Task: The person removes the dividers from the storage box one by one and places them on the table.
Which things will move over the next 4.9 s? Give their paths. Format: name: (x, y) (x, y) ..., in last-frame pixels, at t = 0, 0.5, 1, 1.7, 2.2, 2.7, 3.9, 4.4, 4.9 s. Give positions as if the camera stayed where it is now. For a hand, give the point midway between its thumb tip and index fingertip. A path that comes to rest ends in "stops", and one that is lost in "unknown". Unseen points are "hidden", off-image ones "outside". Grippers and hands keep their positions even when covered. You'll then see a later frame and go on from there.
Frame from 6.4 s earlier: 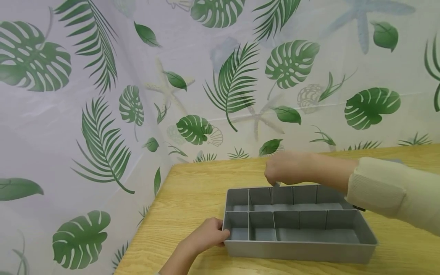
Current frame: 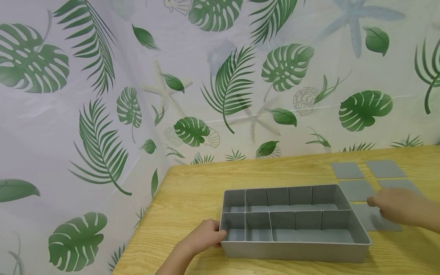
gray plastic divider: (271, 227) (271, 227) (271, 227) (271, 227) (271, 227) (271, 227) (271, 227) (270, 235) (271, 237)

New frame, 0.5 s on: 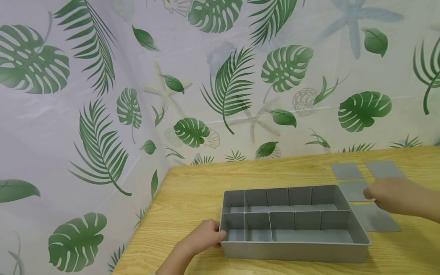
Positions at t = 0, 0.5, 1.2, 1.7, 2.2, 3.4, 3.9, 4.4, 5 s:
gray plastic divider: (270, 227) (270, 227) (270, 227) (270, 227) (270, 227) (270, 227) (270, 235) stops

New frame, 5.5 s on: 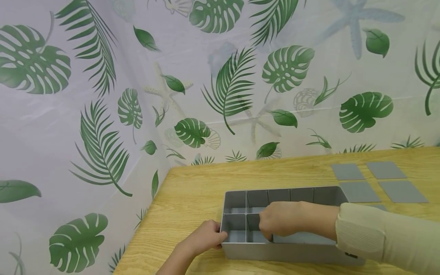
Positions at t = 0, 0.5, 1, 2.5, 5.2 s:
left hand: (232, 231) (232, 230) (233, 228) (231, 215) (245, 208)

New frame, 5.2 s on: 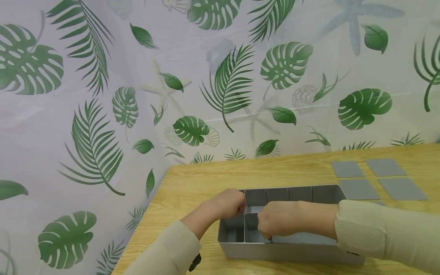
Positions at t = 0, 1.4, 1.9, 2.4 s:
gray plastic divider: (271, 238) hidden hidden (268, 221)

